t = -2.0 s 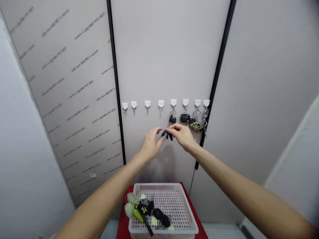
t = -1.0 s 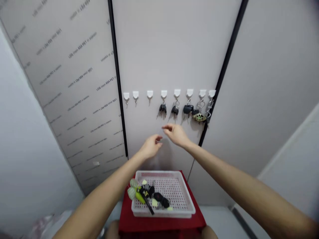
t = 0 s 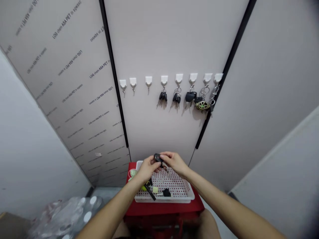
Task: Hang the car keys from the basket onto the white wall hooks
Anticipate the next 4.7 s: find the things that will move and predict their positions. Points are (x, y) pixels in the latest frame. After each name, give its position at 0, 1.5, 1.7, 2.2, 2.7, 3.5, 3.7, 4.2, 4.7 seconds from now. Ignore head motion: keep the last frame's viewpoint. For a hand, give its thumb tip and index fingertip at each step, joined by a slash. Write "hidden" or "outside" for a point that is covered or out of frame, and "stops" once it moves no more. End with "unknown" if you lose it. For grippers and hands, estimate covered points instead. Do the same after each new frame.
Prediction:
keys with round black fob: (159, 159) (148, 96) (149, 99) stops
small black key set: (166, 193) (166, 193) (166, 193) (165, 193) (162, 174) (140, 123) (133, 102) (133, 96) (134, 97)
left hand: (161, 163)/(162, 159) (145, 99)/(146, 94) (145, 106)/(146, 102) (158, 179)/(161, 173) (154, 178)/(157, 170) (137, 128)/(140, 129) (133, 108)/(136, 109) (132, 105)/(134, 106) (137, 156)/(140, 154)
right hand: (160, 158)/(159, 158) (149, 85)/(149, 91) (152, 93)/(150, 95) (168, 195)/(163, 191) (161, 175)/(162, 175) (140, 118)/(141, 119) (133, 96)/(133, 95) (133, 87)/(131, 89) (145, 158)/(142, 157)

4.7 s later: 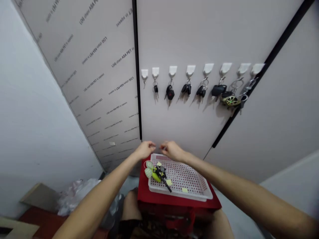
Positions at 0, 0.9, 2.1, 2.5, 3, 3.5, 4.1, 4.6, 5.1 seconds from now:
strap keychain with lime-green tag: (157, 173) (161, 172) (158, 155) (173, 156) (150, 131) (141, 128) (145, 120) (146, 121) (144, 114)
left hand: (155, 148)/(156, 147) (158, 169)/(160, 167) (157, 143)/(156, 142) (167, 147)/(169, 142) (153, 113)/(155, 113) (138, 103)/(141, 105) (142, 94)/(144, 99) (145, 98)/(146, 103) (143, 116)/(142, 111)
right hand: (163, 151)/(159, 150) (168, 166)/(167, 165) (172, 159)/(170, 158) (170, 145)/(166, 143) (160, 102)/(164, 95) (145, 102)/(144, 106) (138, 86)/(140, 89) (143, 89)/(144, 91) (155, 123)/(153, 118)

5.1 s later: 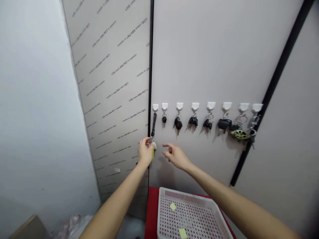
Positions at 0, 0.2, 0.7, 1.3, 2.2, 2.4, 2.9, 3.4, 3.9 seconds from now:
keys with round black fob: (178, 123) (178, 123) (178, 123) (178, 123) (170, 127) (166, 127) (185, 144) (200, 204) (217, 228)
small black key set: (164, 119) (164, 119) (164, 119) (164, 119) (164, 119) (164, 118) (180, 132) (190, 174) (201, 226)
strap keychain with lime-green tag: (153, 141) (151, 144) (151, 144) (151, 144) (155, 136) (158, 144) (168, 163) (179, 224) (172, 211)
left hand: (153, 145)/(152, 140) (163, 156)/(159, 147) (207, 155)/(187, 127) (165, 134)/(154, 122) (162, 115)/(163, 117) (167, 120)/(164, 123) (184, 137)/(178, 142) (191, 205)/(193, 206) (181, 179)/(179, 171)
right hand: (165, 154)/(162, 148) (179, 170)/(177, 154) (211, 153)/(226, 129) (194, 138)/(193, 124) (172, 119)/(169, 119) (167, 121)/(164, 122) (183, 136)/(180, 138) (201, 206)/(194, 207) (216, 142)/(213, 134)

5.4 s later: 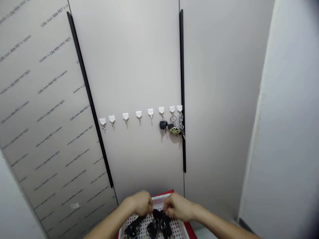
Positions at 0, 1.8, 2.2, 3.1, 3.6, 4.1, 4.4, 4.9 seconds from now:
keys with large black fob: (163, 125) (164, 122) (165, 106) hidden hidden hidden hidden hidden
keychain with green-gold wheel ornament: (175, 131) (168, 210) (164, 217) (162, 227) stops
keys with silver clip: (181, 125) (172, 227) hidden hidden hidden hidden hidden hidden
left hand: (149, 207)/(152, 212) (158, 118)/(156, 119) (163, 106)/(163, 108) (165, 229)/(162, 233) outside (139, 157)/(145, 177) (138, 155)/(145, 174) (139, 163)/(147, 182)
right hand: (169, 206)/(165, 209) (171, 214)/(164, 215) (168, 231)/(166, 227) (170, 196)/(169, 199) (166, 223)/(161, 214) (162, 155)/(161, 174) (161, 152)/(160, 171) (154, 162)/(156, 180)

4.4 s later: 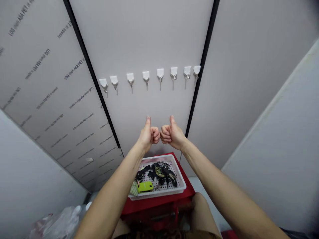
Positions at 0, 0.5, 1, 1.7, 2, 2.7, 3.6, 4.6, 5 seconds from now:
keys with silver clip: hidden hidden (163, 169) (167, 162) (166, 158) (192, 105) hidden (194, 94) (194, 94)
left hand: (147, 117)/(154, 135) (147, 126)/(155, 142) (161, 176)/(161, 168) (166, 170)/(166, 164) (160, 158)/(161, 157) (186, 122)/(186, 115) (177, 126)/(178, 121) (158, 179)/(160, 175) (158, 176)/(163, 170)
right hand: (172, 116)/(169, 134) (163, 125)/(164, 141) (162, 167)/(161, 167) (166, 155)/(166, 154) (167, 153)/(166, 152) (191, 100)/(188, 104) unknown

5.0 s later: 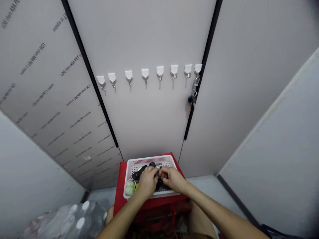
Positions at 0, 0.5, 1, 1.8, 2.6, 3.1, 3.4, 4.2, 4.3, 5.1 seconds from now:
keys with large black fob: hidden hidden hidden hidden hidden hidden hidden (156, 165) (156, 161) (160, 155)
keychain with green-gold wheel ornament: (160, 178) (160, 178) (165, 176) (187, 95) (183, 92) (186, 98) stops
left hand: (156, 177)/(160, 172) (156, 177)/(160, 177) (159, 163)/(161, 164) (186, 103)/(188, 94) (187, 109)/(187, 98) (156, 161)/(158, 155) (158, 180)/(159, 175) (156, 158)/(157, 158) (155, 155)/(156, 155) (159, 145)/(160, 145)
right hand: (166, 179)/(160, 179) (162, 183)/(161, 179) (165, 167)/(161, 166) (193, 80)/(187, 85) (190, 80)/(188, 83) (172, 145)/(167, 143) (165, 179)/(162, 174) (162, 169)/(157, 160) (161, 166)/(156, 160) (163, 149)/(164, 154)

